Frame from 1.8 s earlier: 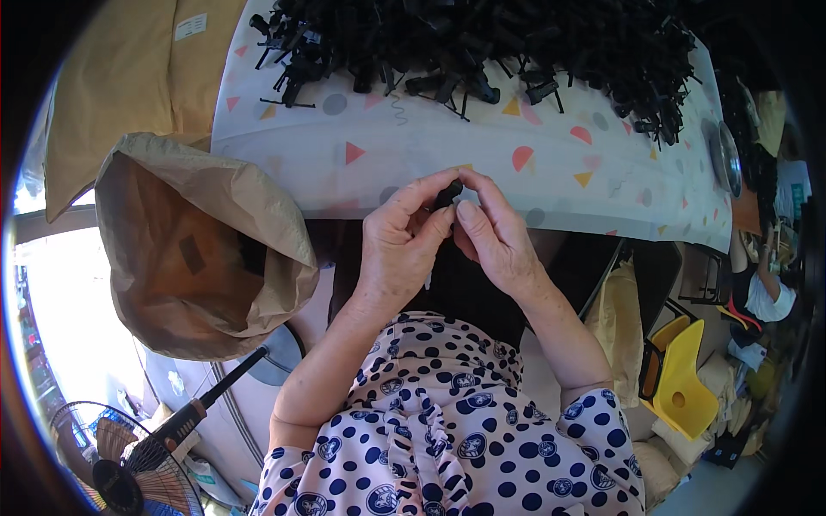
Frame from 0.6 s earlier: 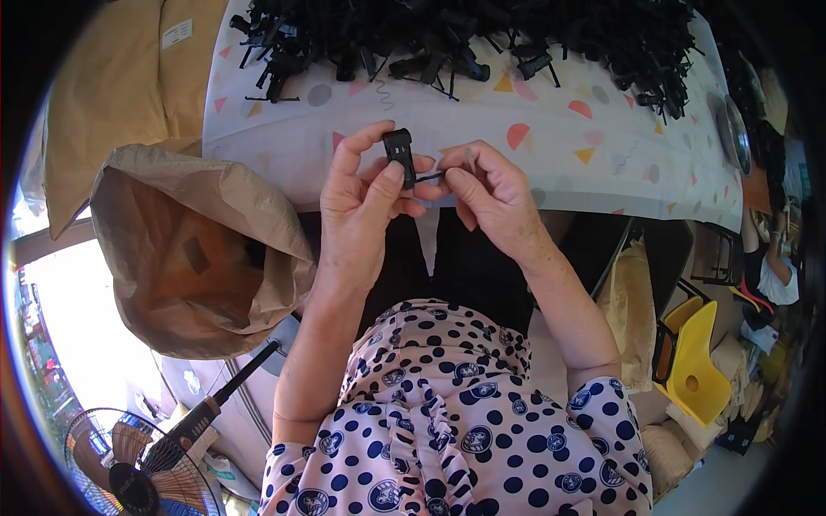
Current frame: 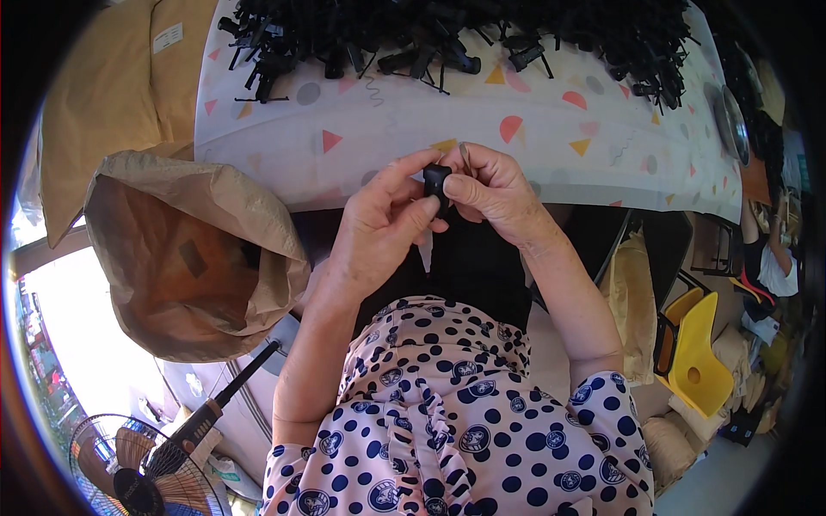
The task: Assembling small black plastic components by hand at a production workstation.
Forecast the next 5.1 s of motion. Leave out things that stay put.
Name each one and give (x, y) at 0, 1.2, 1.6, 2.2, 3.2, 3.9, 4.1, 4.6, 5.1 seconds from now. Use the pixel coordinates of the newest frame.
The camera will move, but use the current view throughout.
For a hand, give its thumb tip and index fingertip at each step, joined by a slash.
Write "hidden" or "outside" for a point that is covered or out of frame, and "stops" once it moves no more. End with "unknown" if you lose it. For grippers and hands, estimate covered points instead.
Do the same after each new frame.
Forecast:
small black plastic component: (438, 186) (286, 209) hidden hidden hidden hidden hidden hidden hidden
small black plastic component: (462, 61) (462, 61) (476, 66) (430, 129) (422, 181) (386, 169) (373, 174) (412, 201) (420, 192)
thin metal trimming blade: (466, 159) hidden hidden hidden (434, 181) (436, 161) (460, 158) (446, 168) (432, 192)
left hand: (435, 201)/(435, 154) (301, 212)/(281, 190) (217, 261)/(208, 245) (404, 136)/(431, 116) (427, 194)/(429, 156) (392, 172)/(385, 144) (372, 174)/(367, 142) (423, 210)/(420, 162) (428, 206)/(420, 172)
right hand: (447, 178)/(448, 182) (413, 141)/(425, 138) (479, 91)/(494, 96) (471, 163)/(473, 160) (439, 185)/(426, 162) (429, 173)/(421, 155) (434, 174)/(427, 164) (427, 191)/(428, 194) (440, 193)/(429, 199)

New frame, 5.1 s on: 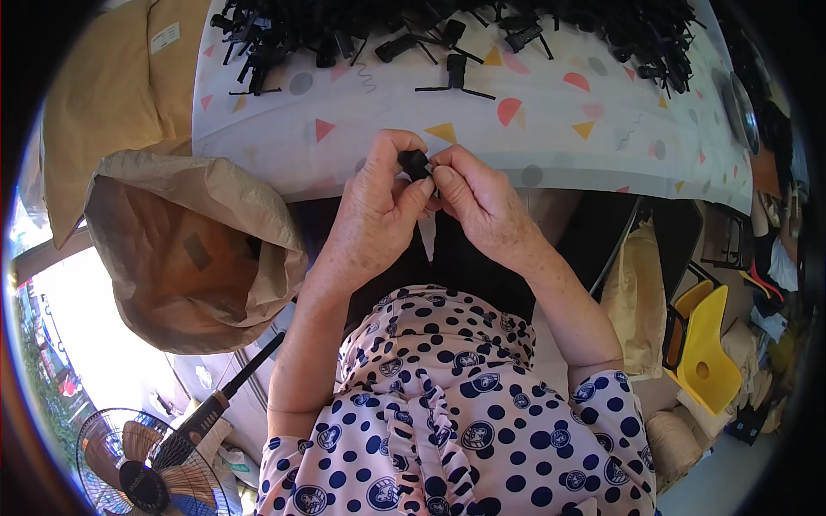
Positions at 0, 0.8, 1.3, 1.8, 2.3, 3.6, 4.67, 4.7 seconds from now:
small black plastic component: (456, 71) (457, 65) (379, 168) (407, 170) (396, 168) (328, 239) (335, 230) (307, 234)
thin metal trimming blade: (430, 169) hidden hidden hidden (409, 169) hidden hidden hidden
left hand: (425, 184)/(417, 149) (215, 264)/(202, 242) (372, 174)/(383, 140) (419, 188)/(408, 153) (407, 185)/(404, 150) (358, 238)/(339, 189) (337, 231)/(321, 210) (313, 237)/(294, 216)
right hand: (437, 170)/(427, 176) (484, 95)/(488, 78) (415, 200)/(414, 189) (437, 177)/(421, 158) (415, 175)/(403, 154) (364, 196)/(356, 187) (390, 199)/(391, 185) (405, 181)/(409, 163)

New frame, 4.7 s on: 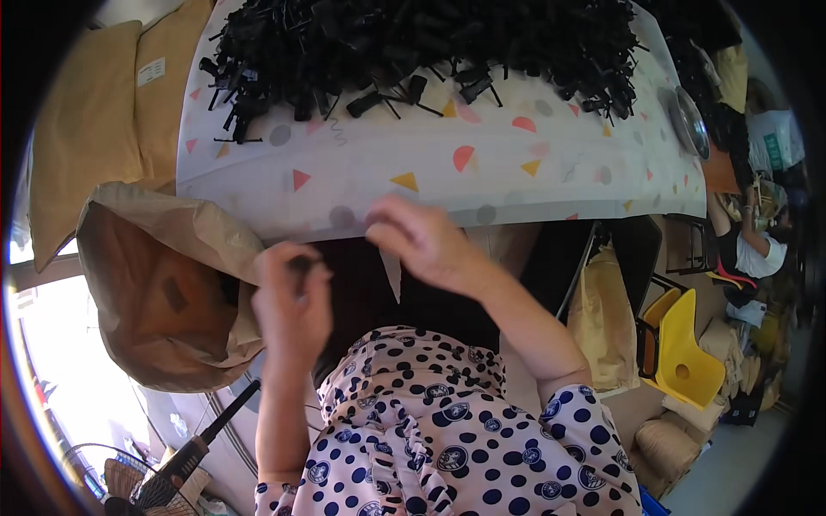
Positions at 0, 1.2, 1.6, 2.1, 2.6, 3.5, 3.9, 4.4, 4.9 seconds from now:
small black plastic component: (475, 88) (416, 230) (394, 212) (405, 213) (391, 214) (407, 225) (385, 222) (359, 227) (192, 298)
thin metal trimming blade: hidden (433, 209) (422, 213) (409, 218) (393, 212) (436, 200) (396, 222) (366, 223) hidden
left hand: (302, 273)/(285, 254) (411, 245)/(416, 200) (396, 230)/(393, 193) (403, 230)/(404, 197) (386, 226)/(387, 191) (409, 241)/(411, 196) (398, 239)/(391, 209) (368, 243)/(358, 215) (196, 298)/(179, 276)
right hand: (383, 221)/(385, 206) (426, 210)/(418, 237) (418, 216)/(402, 204) (414, 220)/(402, 198) (397, 215)/(388, 198) (412, 223)/(419, 223) (405, 227)/(400, 234) (369, 232)/(371, 233) (439, 106)/(445, 94)

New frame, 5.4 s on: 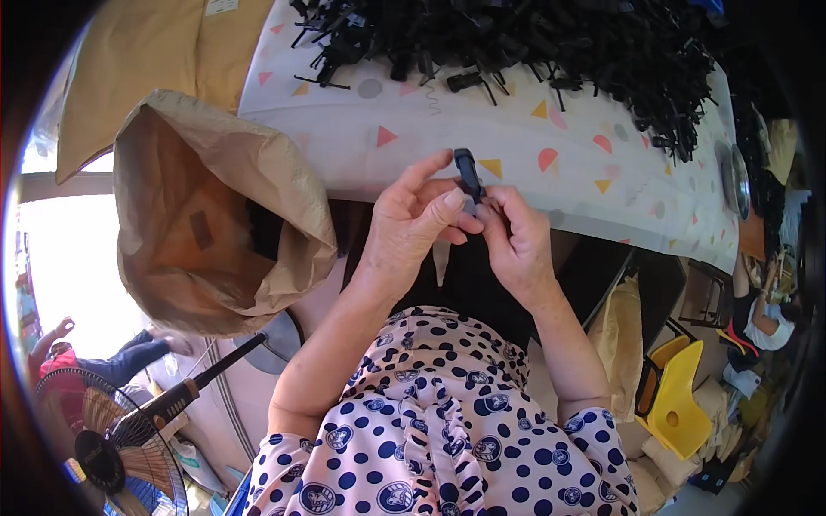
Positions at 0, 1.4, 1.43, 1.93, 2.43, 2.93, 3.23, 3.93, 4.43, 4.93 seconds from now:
small black plastic component: (469, 173) (448, 212) (449, 213) (413, 191) (465, 219) (446, 214) (438, 217) hidden hidden hidden
small black plastic component: (565, 83) (565, 83) (565, 83) (565, 83) (565, 83) (565, 83) (565, 83) (567, 88) (476, 184) (461, 219)
thin metal trimming blade: hidden (454, 217) (453, 216) (478, 205) (495, 198) (454, 220) hidden hidden hidden hidden
left hand: (458, 198)/(450, 157) (444, 230)/(452, 200) (441, 230)/(452, 200) (411, 196)/(406, 161) (459, 227)/(462, 187) (455, 234)/(453, 201) (436, 233)/(438, 205) (247, 224)/(240, 198) (460, 180)/(467, 158) (470, 236)/(463, 202)
right hand: (480, 208)/(481, 198) (459, 216)/(445, 198) (458, 216)/(445, 199) (459, 219)/(453, 208) (473, 217)/(474, 217) (463, 225)/(455, 226) (449, 226)/(443, 216) (561, 117)/(575, 118) (493, 216)/(490, 212) (498, 235)/(493, 229)

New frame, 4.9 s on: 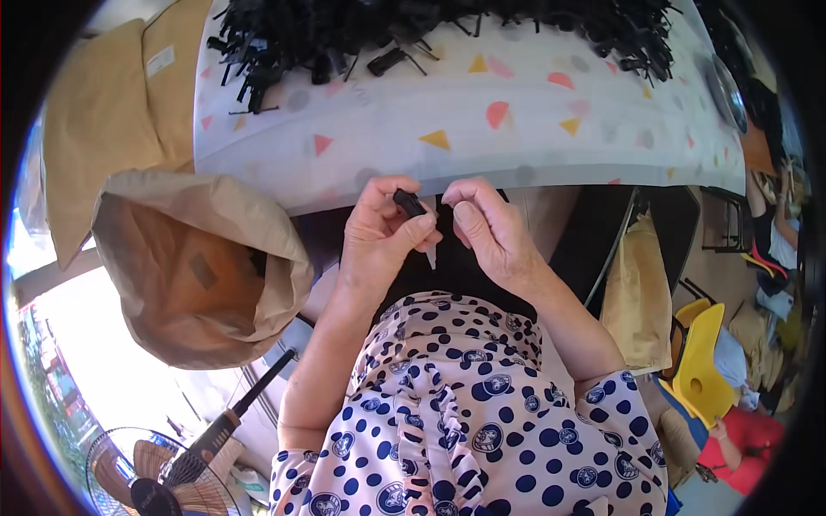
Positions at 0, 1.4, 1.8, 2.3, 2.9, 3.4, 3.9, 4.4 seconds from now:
small black plastic component: (409, 204) (403, 202) (435, 272) (443, 284) (454, 265) (464, 247) (433, 269) (390, 251)
thin metal trimming blade: hidden hidden (453, 221) hidden hidden hidden (438, 269) hidden
left hand: (427, 217)/(413, 184) (396, 201)/(406, 158) (431, 270)/(451, 223) (436, 276)/(450, 240) (447, 214)/(458, 182) (455, 256)/(456, 219) (429, 271)/(429, 242) (392, 255)/(391, 228)
right hand: (457, 209)/(452, 203) (451, 204)/(449, 202) (446, 249)/(436, 237) (441, 262)/(431, 251) (471, 224)/(465, 204) (487, 257)/(461, 239) (446, 276)/(425, 257) (403, 243)/(383, 232)

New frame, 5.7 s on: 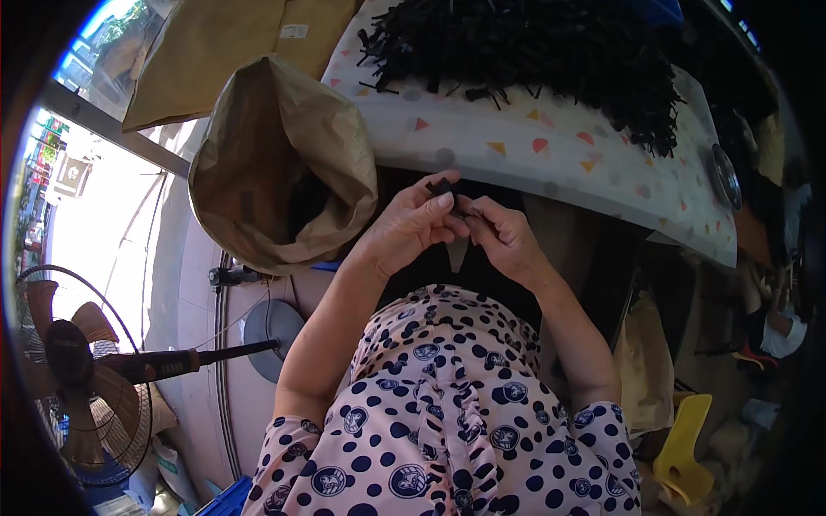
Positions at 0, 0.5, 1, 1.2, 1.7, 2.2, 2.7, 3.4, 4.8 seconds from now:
small black plastic component: (443, 192) (442, 242) (445, 255) (447, 252) (432, 226) (461, 268) (452, 245) (433, 218) hidden
small black plastic component: (479, 93) (479, 93) (479, 93) (479, 93) (479, 93) (479, 93) (479, 93) (479, 93) (449, 174)
thin metal trimming blade: hidden hidden hidden hidden hidden (482, 242) hidden hidden (476, 156)
left hand: (444, 194)/(456, 179) (456, 255)/(451, 234) (448, 266)/(448, 245) (445, 259)/(449, 238) (437, 237)/(442, 205) (458, 265)/(477, 243) (446, 256)/(453, 230) (428, 228)/(437, 201) (454, 184)/(454, 151)
right hand: (469, 220)/(463, 215) (482, 252)/(475, 245) (459, 260)/(452, 261) (457, 256)/(450, 258) (469, 242)/(461, 240) (470, 259)/(460, 251) (469, 251)/(452, 242) (439, 219)/(424, 208) (473, 160)/(470, 178)

